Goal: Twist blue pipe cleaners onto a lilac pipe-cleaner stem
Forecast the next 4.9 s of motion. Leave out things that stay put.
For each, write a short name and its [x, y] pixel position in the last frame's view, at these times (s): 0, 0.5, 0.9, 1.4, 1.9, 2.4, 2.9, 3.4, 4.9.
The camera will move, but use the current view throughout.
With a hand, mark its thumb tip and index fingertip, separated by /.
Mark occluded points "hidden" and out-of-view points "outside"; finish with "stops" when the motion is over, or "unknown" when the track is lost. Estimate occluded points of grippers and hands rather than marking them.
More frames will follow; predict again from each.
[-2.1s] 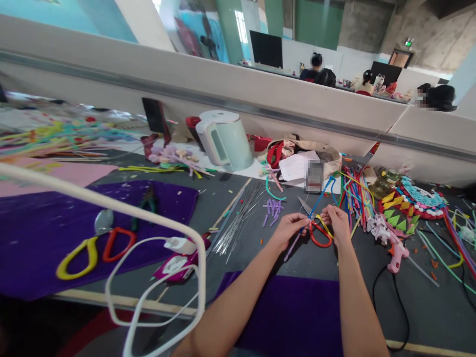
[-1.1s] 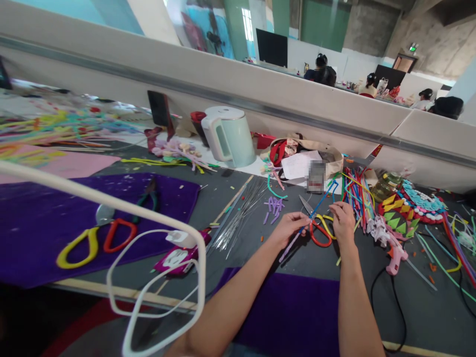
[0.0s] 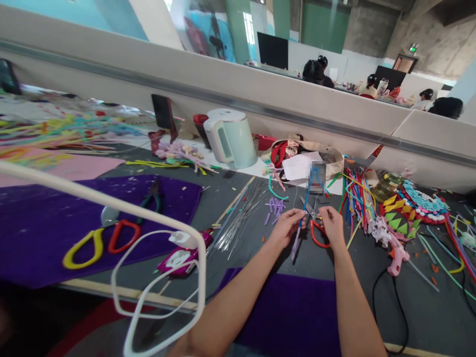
left hand: [306, 214]/[304, 215] [308, 216]/[306, 214] [309, 218]/[307, 214] [308, 218]/[306, 215] [308, 219]/[305, 216] [307, 218]/[303, 217] [306, 218]/[303, 218] [306, 217]/[306, 217] [297, 207]/[301, 207]
right hand: [323, 210]/[319, 213] [311, 214]/[312, 218] [311, 214]/[312, 216] [311, 214]/[311, 217] [313, 215]/[312, 219] [309, 216]/[310, 219] [309, 216]/[309, 219] stops

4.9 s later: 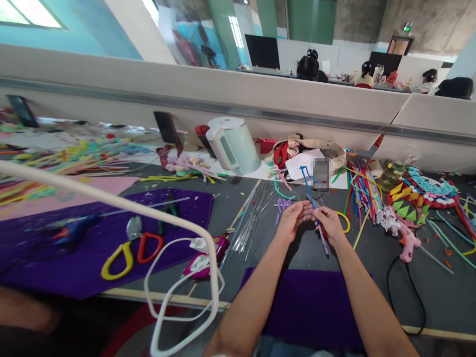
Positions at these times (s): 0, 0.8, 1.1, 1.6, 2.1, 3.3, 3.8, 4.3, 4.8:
blue and lilac pipe-cleaner stem: [315, 210] [313, 211] [310, 215] [298, 225] [304, 221] [327, 181] [326, 183] [323, 185] [324, 181]
left hand: [304, 204]/[308, 203] [294, 201]/[296, 197] [297, 202]/[299, 198] [281, 197]/[283, 193] [252, 194]/[267, 191] [304, 207]/[304, 206] [319, 216]/[317, 213] [322, 219]/[322, 217] [319, 217]/[318, 215]
right hand: [315, 212]/[314, 214] [313, 215]/[314, 217] [310, 218]/[312, 221] [301, 229]/[303, 232] [309, 227]/[312, 231] [335, 203]/[332, 199] [335, 204]/[332, 204] [325, 211]/[323, 210] [323, 212]/[322, 210]

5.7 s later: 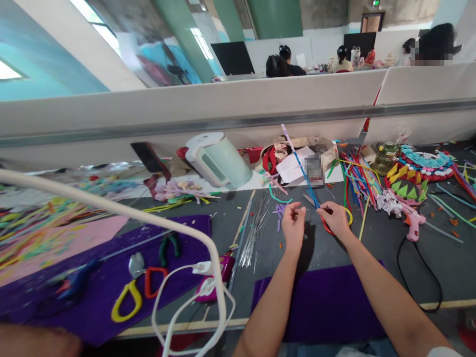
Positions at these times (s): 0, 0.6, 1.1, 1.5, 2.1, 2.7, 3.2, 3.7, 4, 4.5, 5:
blue and lilac pipe-cleaner stem: [301, 168] [295, 172] [306, 172] [319, 171] [324, 167] [323, 166] [323, 174] [328, 168] [323, 161] [263, 209] [274, 186]
left hand: [306, 209]/[303, 206] [311, 210]/[310, 213] [315, 213]/[315, 211] [319, 219]/[324, 214] [315, 214]/[313, 214] [311, 211]/[311, 211] [311, 212]/[312, 212] [311, 211]/[311, 214] [310, 209]/[312, 216] [314, 214]/[313, 215] [311, 213]/[310, 214]

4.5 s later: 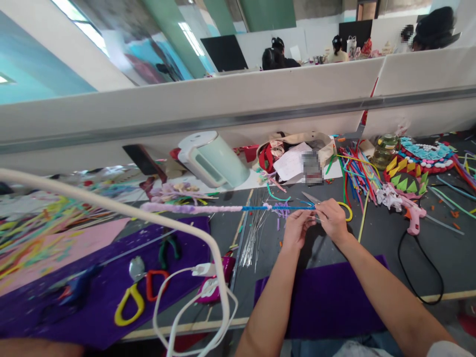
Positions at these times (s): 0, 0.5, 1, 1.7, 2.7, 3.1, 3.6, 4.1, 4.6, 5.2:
blue and lilac pipe-cleaner stem: [260, 208] [270, 184] [315, 161] [316, 165] [311, 157] [290, 164] [313, 167] [315, 168] [310, 161] [327, 159]
left hand: [312, 211]/[312, 212] [309, 210]/[309, 212] [309, 209]/[308, 209] [309, 209]/[308, 208] [307, 208]/[302, 204] [309, 209]/[310, 207] [309, 209]/[309, 208] [309, 210]/[308, 209] stops

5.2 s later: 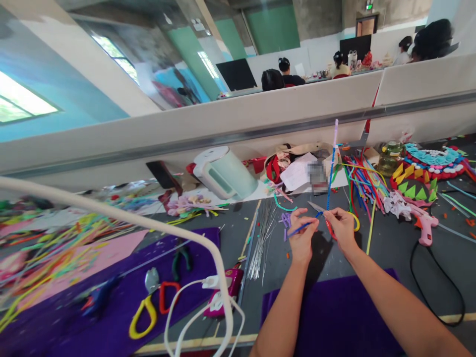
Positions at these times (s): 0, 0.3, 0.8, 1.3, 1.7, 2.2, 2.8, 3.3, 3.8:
blue and lilac pipe-cleaner stem: [332, 169] [333, 169] [292, 175] [263, 203] [258, 230] [324, 172] [325, 174] [288, 179] [265, 212]
right hand: [326, 213]/[326, 218] [325, 213]/[326, 218] [320, 220]/[319, 225] [321, 221]/[317, 225] [320, 223]/[316, 226] [320, 218]/[321, 223] [320, 218]/[323, 224] [321, 220]/[320, 225] [318, 224]/[316, 229]

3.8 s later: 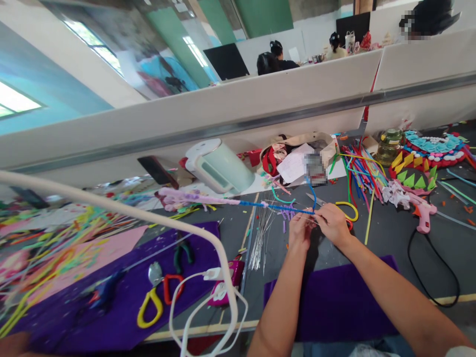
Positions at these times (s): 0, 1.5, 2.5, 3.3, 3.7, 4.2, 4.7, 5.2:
blue and lilac pipe-cleaner stem: [260, 205] [319, 172] [285, 167] [249, 223] [249, 227] [253, 235] [260, 245] [263, 215]
right hand: [315, 215]/[314, 221] [316, 210]/[317, 215] [317, 214]/[316, 221] [313, 219]/[314, 224] [313, 219]/[314, 223] [314, 218]/[316, 221] [318, 214]/[317, 218] [323, 210]/[320, 212]

